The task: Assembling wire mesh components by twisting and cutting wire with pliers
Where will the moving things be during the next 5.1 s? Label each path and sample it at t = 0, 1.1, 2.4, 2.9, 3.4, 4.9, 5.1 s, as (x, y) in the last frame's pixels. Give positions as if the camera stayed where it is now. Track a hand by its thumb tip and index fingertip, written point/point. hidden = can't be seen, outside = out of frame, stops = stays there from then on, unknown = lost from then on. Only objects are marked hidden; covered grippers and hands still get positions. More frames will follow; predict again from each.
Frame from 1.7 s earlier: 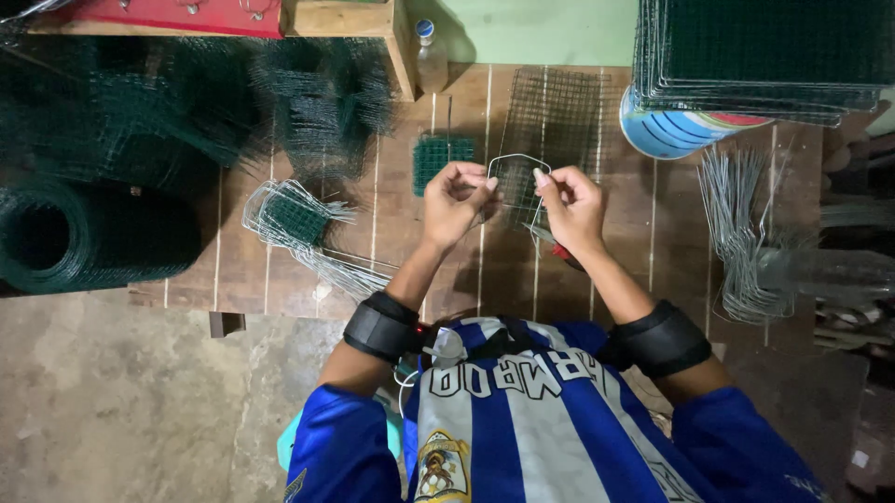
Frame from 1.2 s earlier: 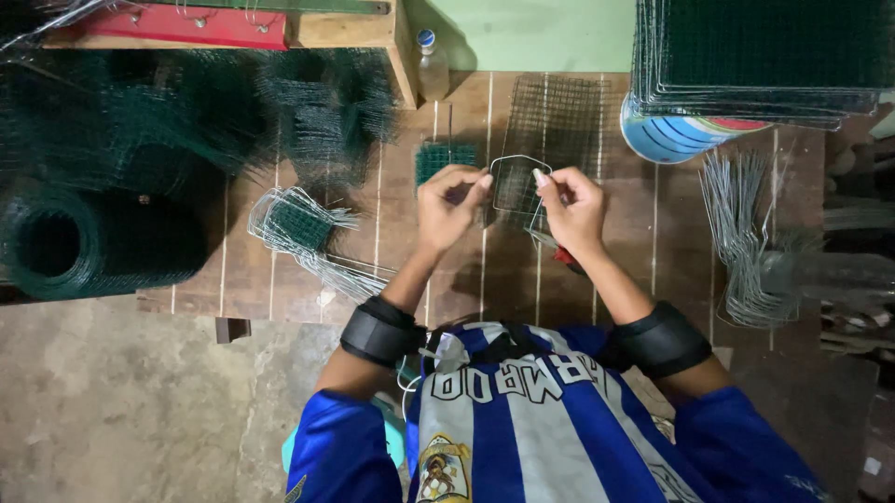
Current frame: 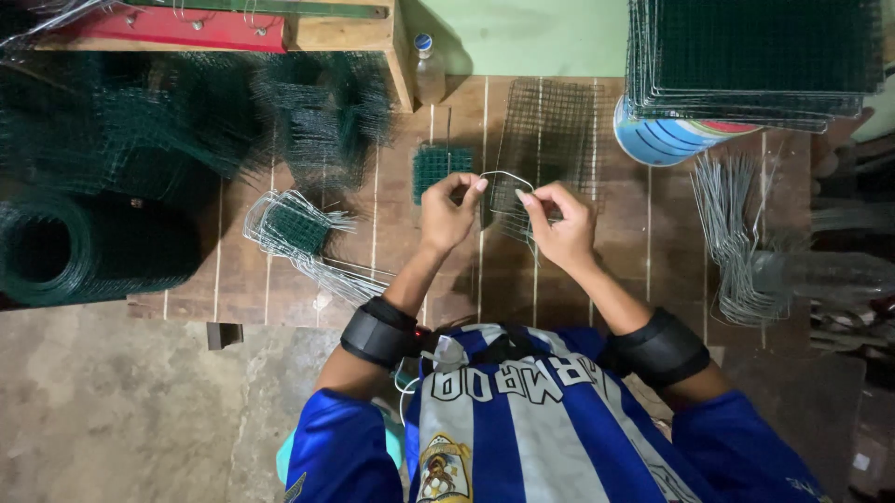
left hand: (482, 181)/(478, 183) (488, 187)/(484, 186) (495, 203)/(495, 202) (493, 199)/(497, 187) (497, 205)/(501, 192) (517, 225)/(522, 220) (516, 222)/(517, 219)
right hand: (524, 194)/(533, 201) (533, 191)/(537, 198) (558, 176)/(558, 182) (572, 169)/(553, 178) (555, 174)/(552, 182) (546, 179)/(539, 178) (526, 193)/(528, 176)

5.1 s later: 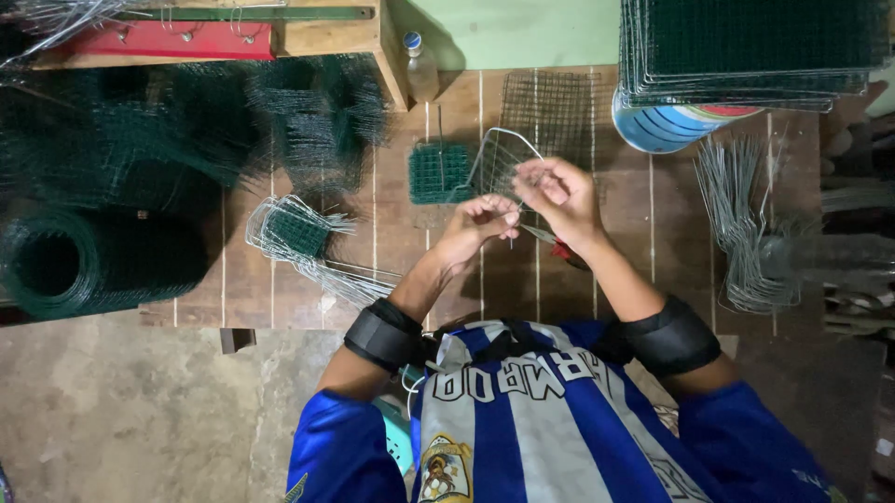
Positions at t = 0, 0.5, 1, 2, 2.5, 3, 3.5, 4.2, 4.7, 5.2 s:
red-handled needle-nose pliers: (555, 245) (555, 245) (555, 245) (555, 245) (556, 245) (558, 243) (555, 216) (539, 213) stops
left hand: (513, 217)/(514, 214) (501, 194)/(508, 206) (496, 192)/(500, 176) (509, 209)/(502, 155) (502, 207)/(494, 157) (492, 203)/(489, 155) (486, 196)/(486, 152) stops
right hand: (520, 187)/(522, 170) (519, 187)/(520, 184) (519, 185)/(520, 179) (575, 161)/(550, 163) (552, 268)/(560, 233) (562, 261)/(567, 243) (558, 226)/(562, 219) (542, 221)/(547, 213) (540, 211)/(548, 205) (546, 217)/(550, 210)

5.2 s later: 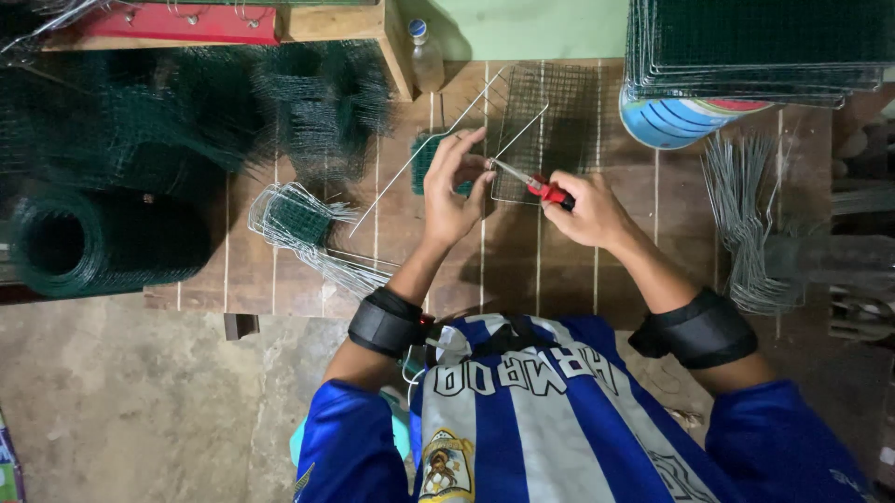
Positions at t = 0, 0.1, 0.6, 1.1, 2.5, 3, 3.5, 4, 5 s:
left hand: (488, 176)/(482, 131) (489, 176)/(483, 130) (484, 185)/(494, 138) (488, 181)/(491, 132) (503, 186)/(497, 137) (509, 191)/(495, 138) (513, 190)/(503, 142) (507, 188)/(508, 146) (508, 205)/(511, 145)
right hand: (547, 203)/(552, 197) (549, 204)/(554, 198) (551, 209)/(550, 193) (553, 209)/(558, 201) (546, 205)/(552, 200) (544, 204)/(546, 197) (537, 213)/(535, 202) (541, 220)/(540, 216) (541, 201)/(550, 193)

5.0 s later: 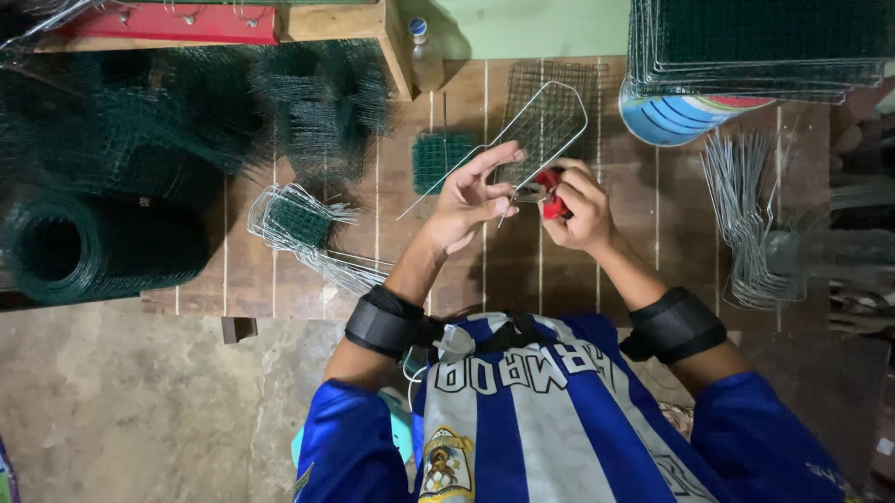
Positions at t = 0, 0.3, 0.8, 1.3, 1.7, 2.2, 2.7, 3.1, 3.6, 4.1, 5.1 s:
red-handled needle-nose pliers: (548, 196) (548, 195) (546, 200) (545, 199) (556, 196) (600, 143) (598, 141) (594, 144) (573, 154) stops
left hand: (509, 207)/(512, 146) (514, 200)/(502, 136) (516, 188)/(509, 139) (512, 188)/(501, 140) (500, 185)/(485, 140) (512, 199)/(482, 169) (521, 218)/(516, 203) (513, 205)/(512, 179) (516, 218)/(504, 195) (524, 236)/(532, 197) (485, 177)/(510, 178)
right hand: (542, 202)/(551, 194) (546, 201)/(557, 198) (548, 213)/(557, 210) (545, 212)/(552, 207) (552, 207)/(545, 199) (572, 153)/(576, 152) (571, 158)/(574, 162) (564, 164)/(572, 165) (552, 170)/(552, 170) (555, 165)/(551, 164) (560, 161)/(554, 156)

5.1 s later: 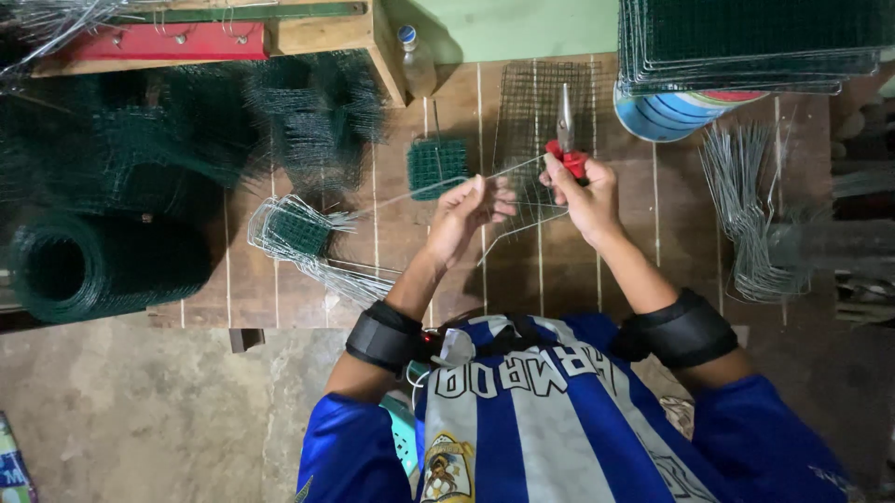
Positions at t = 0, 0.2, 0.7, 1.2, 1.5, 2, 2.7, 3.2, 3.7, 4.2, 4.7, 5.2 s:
red-handled needle-nose pliers: (566, 152) (575, 148) (566, 167) (542, 185) (540, 187) (538, 198) (545, 191) (552, 192) (556, 193) (557, 198) (555, 198) (554, 206)
left hand: (477, 181)/(503, 181) (521, 225)/(532, 185) (494, 186)/(487, 147) (474, 175)/(459, 138) (478, 179)/(461, 140) (483, 183)/(470, 153) (478, 184)/(464, 146) (484, 203)/(485, 157) (488, 210)/(493, 167) (491, 224)/(501, 175) (491, 228)/(506, 185) (501, 215)/(507, 177)
right hand: (553, 163)/(547, 157) (559, 157)/(553, 164) (553, 184)/(553, 181) (523, 207)/(550, 198) (520, 206)/(545, 202) (521, 212)/(544, 218) (526, 212)/(550, 204) (529, 216)/(554, 196) (535, 214)/(564, 197) (540, 221)/(559, 197) (540, 219)/(563, 190) (535, 217)/(563, 205)

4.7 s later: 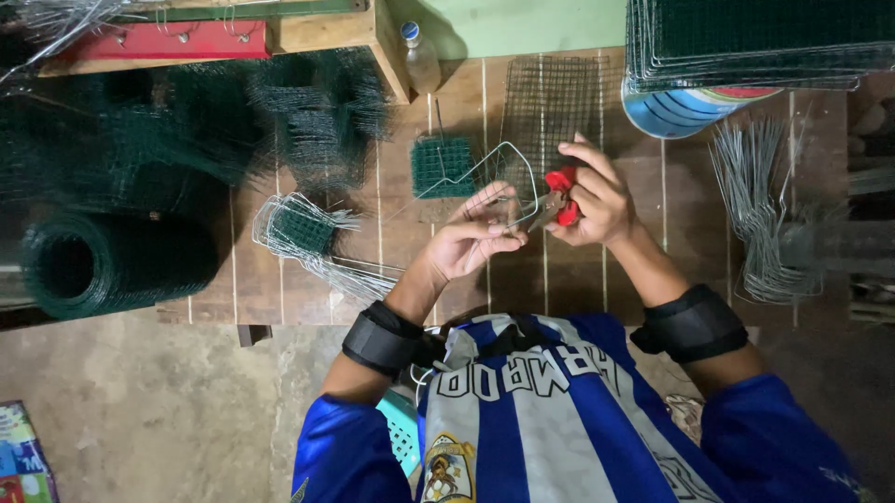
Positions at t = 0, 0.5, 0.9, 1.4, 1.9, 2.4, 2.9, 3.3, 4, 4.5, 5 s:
red-handled needle-nose pliers: (559, 198) (559, 206) (561, 196) (561, 190) (553, 198) (553, 204) (548, 202) (540, 206) (532, 203) (534, 212) (551, 195)
left hand: (495, 229)/(510, 186) (504, 216)/(510, 178) (502, 214)/(508, 172) (502, 220)/(517, 180) (503, 225)/(521, 186) (503, 214)/(506, 176) (507, 204)/(506, 170) (498, 194)/(500, 175) (490, 186)/(495, 161) (488, 206)/(504, 169) (483, 187)/(485, 149)
right hand: (543, 220)/(567, 191) (539, 218)/(567, 205) (542, 214)/(556, 191) (539, 212)/(561, 183) (526, 212)/(545, 188) (534, 209)/(548, 194) (536, 211)/(540, 204) (533, 219)/(542, 228) (529, 210)/(538, 235) (531, 210)/(551, 249) (544, 209)/(554, 211)

